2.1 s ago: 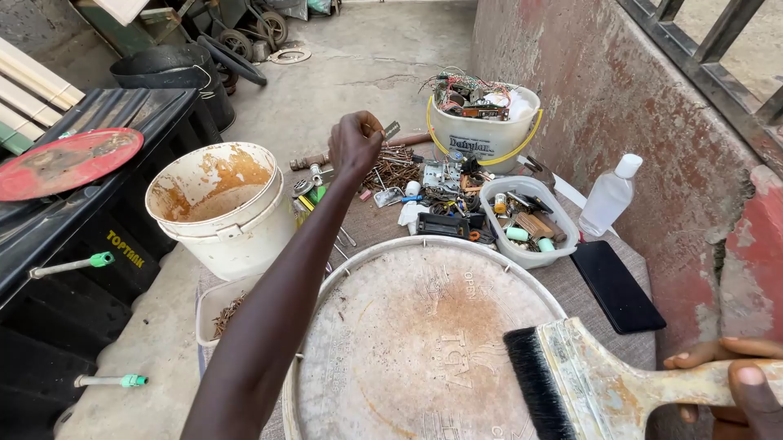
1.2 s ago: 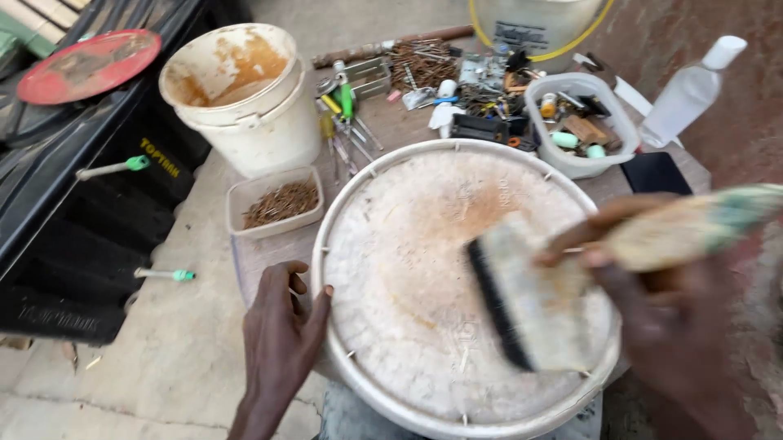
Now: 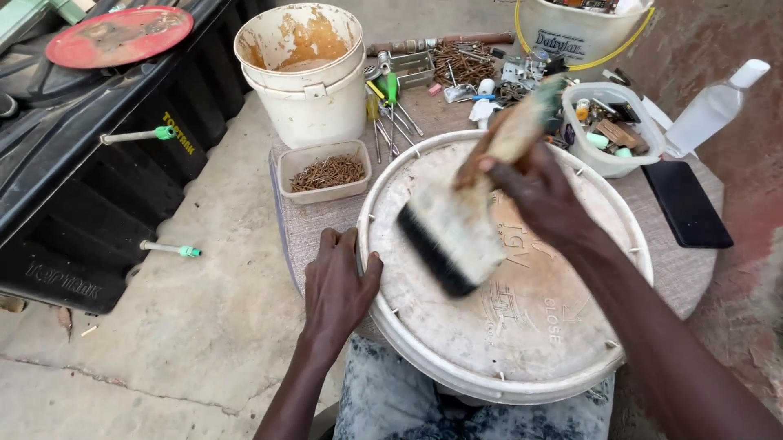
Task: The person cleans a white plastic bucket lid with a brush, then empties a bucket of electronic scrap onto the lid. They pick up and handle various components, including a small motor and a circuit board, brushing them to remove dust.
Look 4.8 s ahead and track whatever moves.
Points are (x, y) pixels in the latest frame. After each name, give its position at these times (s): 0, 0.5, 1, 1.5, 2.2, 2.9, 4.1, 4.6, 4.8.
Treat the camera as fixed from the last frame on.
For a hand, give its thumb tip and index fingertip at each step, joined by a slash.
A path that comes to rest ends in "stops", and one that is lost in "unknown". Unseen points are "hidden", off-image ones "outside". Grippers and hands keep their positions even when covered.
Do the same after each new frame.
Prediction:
white plastic bucket lid: (504, 262) (505, 264) (506, 263) (501, 261) (502, 258) (494, 253) (488, 250) (491, 254) (488, 257)
wide paintbrush with black bristles: (459, 226) (421, 198) (459, 162) (559, 158) (583, 224) (514, 323) (509, 251) (528, 169) (467, 185)
left hand: (373, 258)/(356, 234) (372, 250)/(363, 240) (372, 249)/(364, 240) (378, 250)/(369, 239) (378, 249)/(371, 239) (369, 238)/(365, 222) stops
right hand: (480, 156)/(475, 144) (445, 128)/(452, 113) (485, 107)/(499, 93) (566, 106)/(580, 67) (603, 173)/(603, 144) (532, 265)/(524, 232) (516, 202)/(530, 185) (525, 117)/(537, 90) (475, 132)/(484, 98)

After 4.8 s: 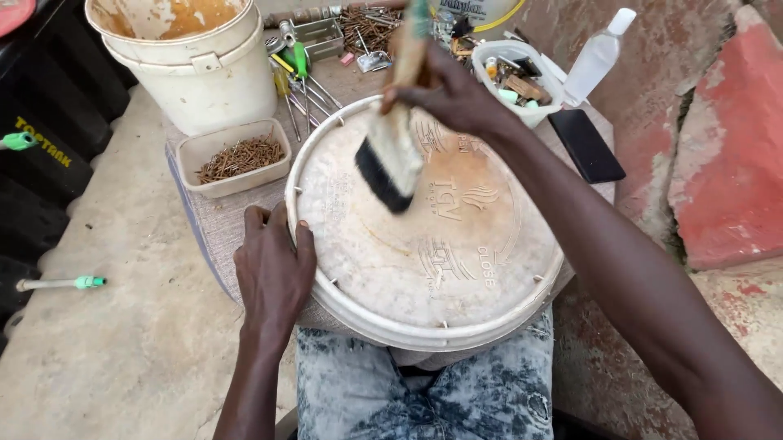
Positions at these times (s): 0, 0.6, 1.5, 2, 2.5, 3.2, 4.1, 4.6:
white plastic bucket lid: (426, 218) (426, 218) (441, 234) (402, 276) outside outside outside outside
wide paintbrush with black bristles: (394, 147) (470, 107) (529, 90) (564, 63) (282, 295) (138, 371) (38, 320) outside
left hand: (301, 220)/(296, 221) (304, 221)/(296, 216) (301, 229)/(256, 218) (238, 289)/(245, 270) unknown
right hand: (392, 88)/(397, 52) (477, 50)/outside (627, 15)/(651, 10) outside (399, 209)/(403, 155) (180, 376)/(154, 355) (95, 339)/(101, 339) (63, 362)/(73, 338)

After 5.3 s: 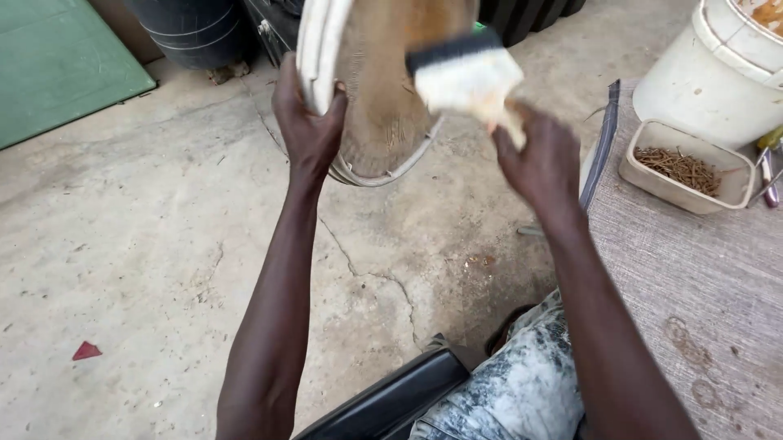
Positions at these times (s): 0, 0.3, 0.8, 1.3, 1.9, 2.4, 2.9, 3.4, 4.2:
white plastic bucket lid: (389, 67) (396, 43) (392, 23) (393, 22) (400, 52) (367, 89) (393, 69) (385, 60) (382, 100)
wide paintbrush with black bristles: (467, 79) (425, 198) (453, 84) (438, 109) (426, 110) (448, 54) (490, 68) (446, 141) (475, 20)
left hand: (339, 80)/(321, 76) (335, 70)/(320, 52) (329, 48)/(309, 34) (342, 52)/(318, 37) (343, 71)/(308, 69) (334, 84)/(297, 82) (352, 84)/(315, 77) (338, 87)/(297, 78) (347, 87)/(315, 93)
right hand: (494, 124)/(510, 98) (447, 214)/(459, 225) (472, 138)/(474, 146) (460, 146)/(444, 162) (455, 145)/(459, 133) (474, 89)/(480, 86) (487, 102)/(479, 124) (465, 155)/(469, 176) (492, 87)/(509, 70)

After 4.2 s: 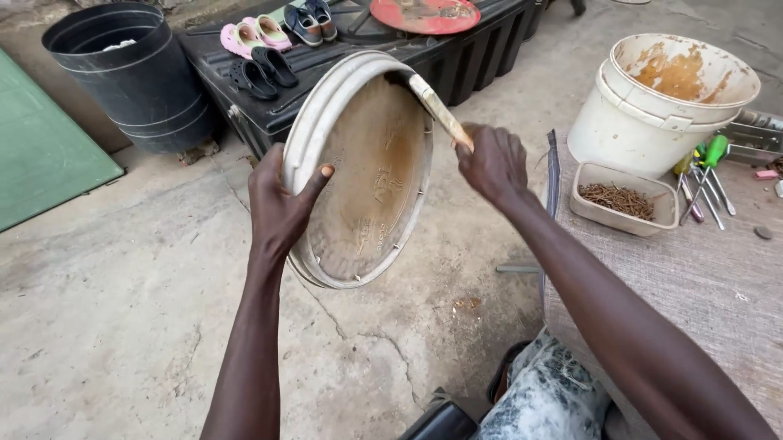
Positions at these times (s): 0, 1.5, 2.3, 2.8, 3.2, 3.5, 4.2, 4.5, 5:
white plastic bucket lid: (360, 171) (399, 143) (395, 163) (376, 179) (384, 167) (416, 149) (402, 167) (401, 167) (601, 202)
wide paintbrush with black bristles: (428, 98) (379, 256) (454, 140) (435, 150) (442, 154) (394, 275) (423, 234) (411, 226) (408, 265)
left hand: (329, 165)/(299, 172) (340, 166)/(314, 167) (349, 184)/(320, 188) (336, 199)/(301, 202) (345, 192)/(311, 196) (366, 184)/(336, 182) (324, 180)/(286, 194) (287, 170)/(244, 198) unknown
right hand: (452, 149)/(463, 133) (427, 281)/(418, 269) (458, 193)/(470, 179) (451, 199)/(454, 188) (456, 205)/(458, 198) (427, 283)/(426, 282) (447, 258)/(449, 273) (431, 262)/(438, 275) (440, 297)/(439, 314)

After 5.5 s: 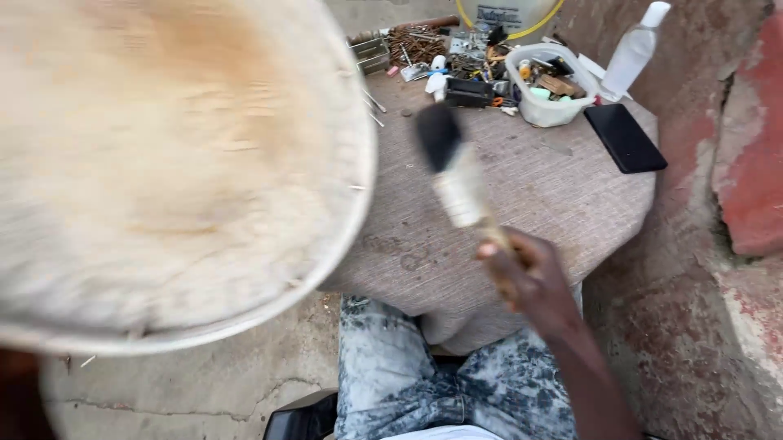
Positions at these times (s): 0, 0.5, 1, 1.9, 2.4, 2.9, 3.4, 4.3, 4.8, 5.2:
white plastic bucket lid: (159, 141) (452, 172) (462, 208) (488, 208) (475, 199) stops
wide paintbrush with black bristles: (458, 181) (662, 191) (630, 148) (647, 151) (614, 144) (526, 162) (526, 172) (508, 181) (512, 106) outside
left hand: (1, 183)/(3, 192) (335, 153)/(341, 162) (340, 193)/(354, 198) (360, 197)/(352, 256) (369, 177)/(346, 179) (473, 230)/(462, 169) (465, 236)/(459, 174) (462, 228)/(460, 176) (466, 197)/(455, 143) (475, 146)/(484, 101)
right hand: (486, 245)/(475, 257) (650, 261)/(636, 260) (625, 218)/(617, 229) (634, 219)/(636, 214) (623, 211)/(629, 201) (560, 214)/(564, 197) (551, 225)/(560, 201) (545, 232)/(555, 204) (563, 159)/(569, 136) outside

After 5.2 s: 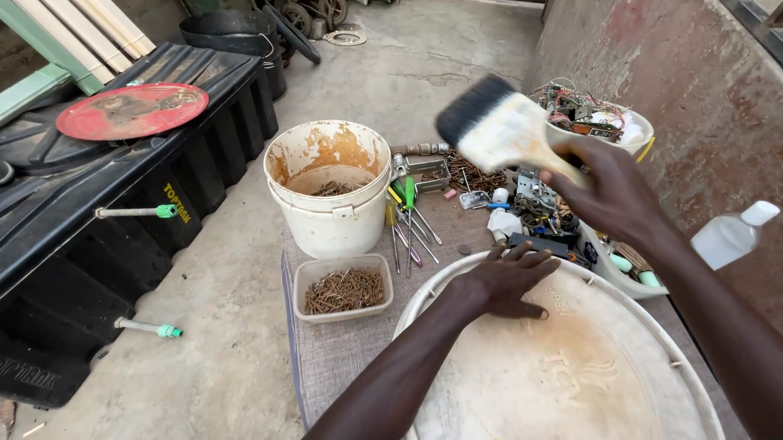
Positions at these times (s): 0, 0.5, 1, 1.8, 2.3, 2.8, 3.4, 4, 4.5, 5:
wide paintbrush with black bristles: (504, 132) (403, 135) (403, 149) (407, 156) stops
crumpled white cloth: (631, 127) (631, 127) (631, 127) (631, 127) (631, 127) (621, 119) (667, 100) (696, 100) outside (770, 131)
left hand: (545, 314)/(558, 262) (532, 317)/(547, 260) (529, 317)/(546, 263) (526, 316)/(544, 267) (525, 315)/(543, 270) stops
right hand: (542, 173)/(546, 159) (431, 148)/(427, 145) (428, 159)/(427, 155) (652, 118)/(660, 109) (620, 144)/(629, 119) (624, 140)/(637, 108) (666, 97)/(680, 92) (716, 113)/(727, 94) outside (774, 148)/outside

